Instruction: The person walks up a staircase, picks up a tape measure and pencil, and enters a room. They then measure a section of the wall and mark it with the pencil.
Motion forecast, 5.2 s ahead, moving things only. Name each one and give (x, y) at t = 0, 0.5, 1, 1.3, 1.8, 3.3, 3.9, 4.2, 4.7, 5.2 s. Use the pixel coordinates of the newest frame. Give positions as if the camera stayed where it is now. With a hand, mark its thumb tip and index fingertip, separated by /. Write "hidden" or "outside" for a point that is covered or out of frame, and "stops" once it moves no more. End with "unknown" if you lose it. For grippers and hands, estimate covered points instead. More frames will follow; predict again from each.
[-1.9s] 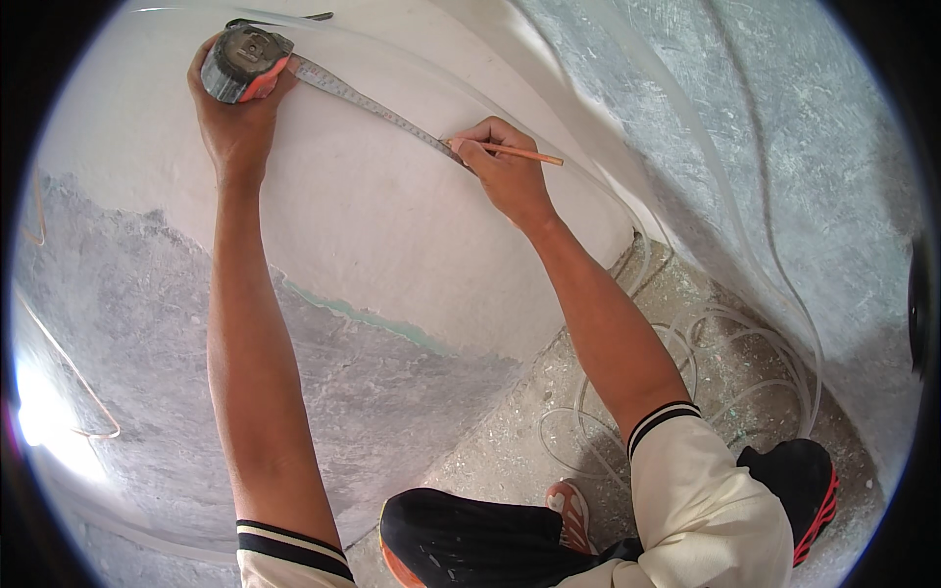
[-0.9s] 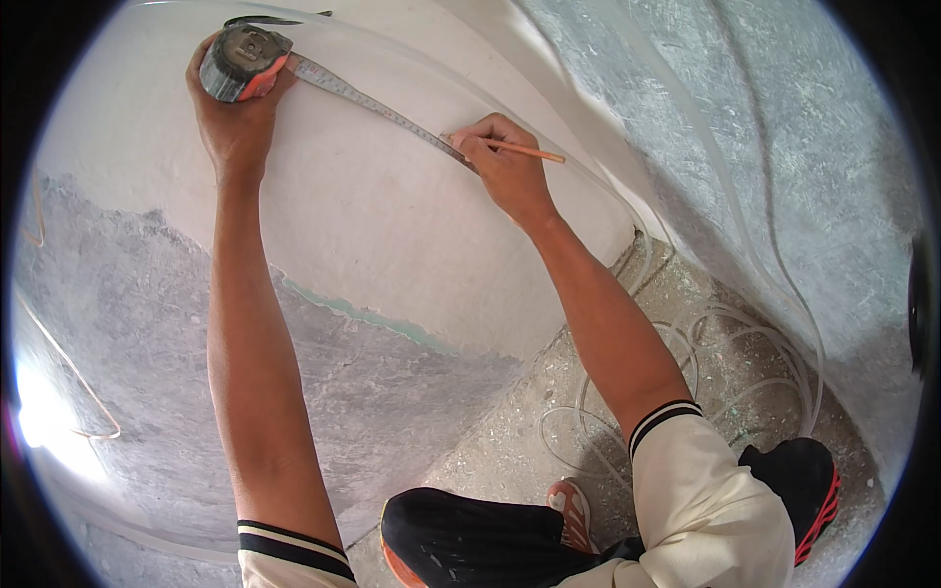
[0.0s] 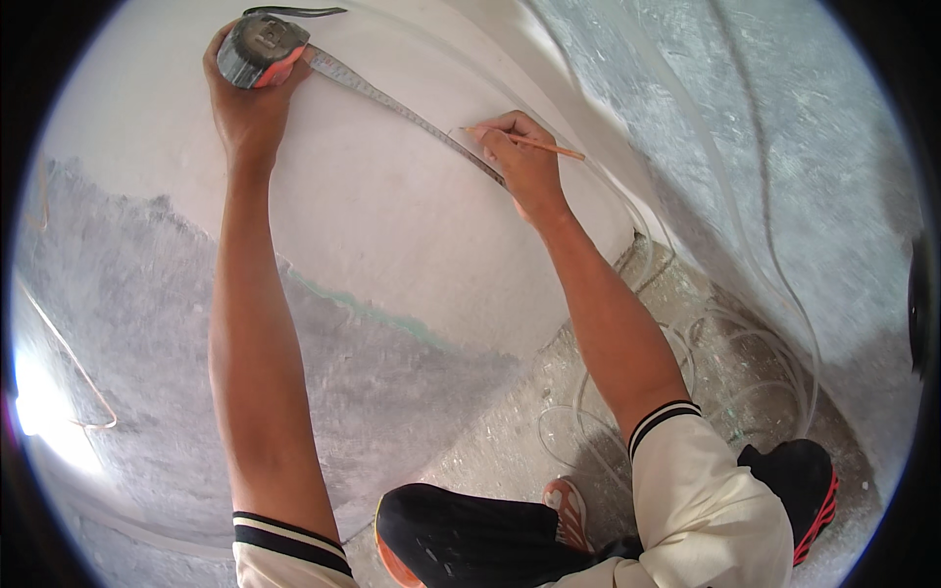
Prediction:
black and orange tape measure: (262, 51) (214, 150) (172, 277) (180, 261) (237, 94) (262, 67) (259, 71) (255, 75) stops
orange wooden pencil: (523, 141) (629, 245) (692, 270) (700, 276) (716, 274) (704, 281) (657, 291) hidden hidden hidden
left hand: (318, 51)/(246, 27) (260, 147)/(194, 118) (215, 261)/(189, 243) (223, 250)/(185, 234) (288, 87)/(221, 73) (317, 58)/(242, 41) (314, 64)/(237, 46) (312, 64)/(234, 48) stops
right hand: (480, 133)/(480, 134) (595, 230)/(591, 231) (659, 250)/(654, 247) (668, 254)/(663, 251) (688, 249)/(684, 245) (682, 260)/(669, 264) (629, 271)/(619, 283) (616, 265)/(598, 272) (557, 248)/(564, 232) (562, 251)/(565, 239)

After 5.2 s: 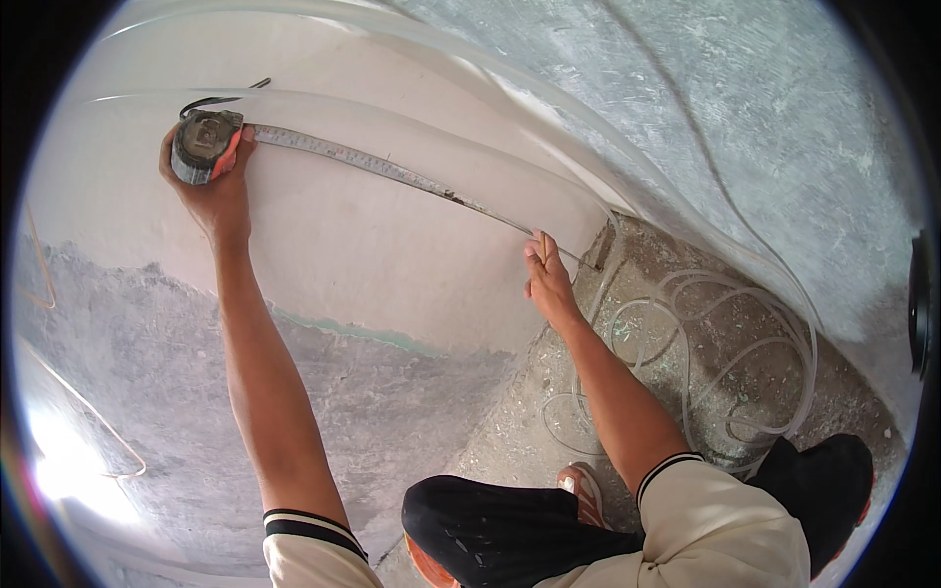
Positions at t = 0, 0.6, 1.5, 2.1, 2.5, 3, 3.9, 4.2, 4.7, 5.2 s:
black and orange tape measure: (206, 146) (205, 149) (158, 285) (205, 363) stops
orange wooden pencil: hidden hidden (568, 230) (449, 169) (444, 167) (430, 181) (443, 162) (438, 202) (439, 164) (433, 173)
left hand: (253, 130)/(185, 128) (253, 131)/(185, 128) (198, 263)/(153, 256) (227, 346)/(197, 338) (231, 346)/(197, 339) (230, 346)/(195, 340) (231, 347)/(195, 340) (231, 348)/(193, 342) (232, 345)/(200, 338) (231, 345)/(200, 337)
right hand: (529, 245)/(534, 232) (529, 240)/(534, 225) (562, 198)/(536, 226) (429, 160)/(421, 155) (426, 164)/(420, 154) (415, 182)/(410, 171) (426, 160)/(422, 153) (426, 198)/(419, 188) (425, 163)/(419, 152) (420, 174)/(416, 164)

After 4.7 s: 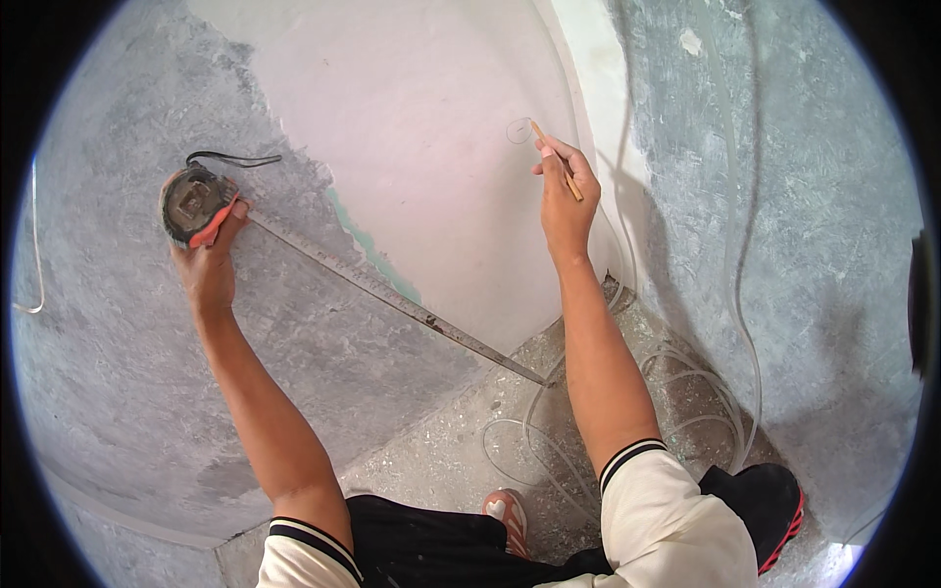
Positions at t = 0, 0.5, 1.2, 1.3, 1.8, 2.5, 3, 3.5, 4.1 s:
orange wooden pencil: (556, 160) (546, 164) (569, 180) (571, 174) (569, 166) (561, 165) (562, 166) (569, 164) (570, 165)
right hand: (548, 152)/(542, 141) (538, 157)/(533, 148) (549, 159)/(547, 151) (548, 152)/(546, 145) (537, 140)/(535, 140) stops

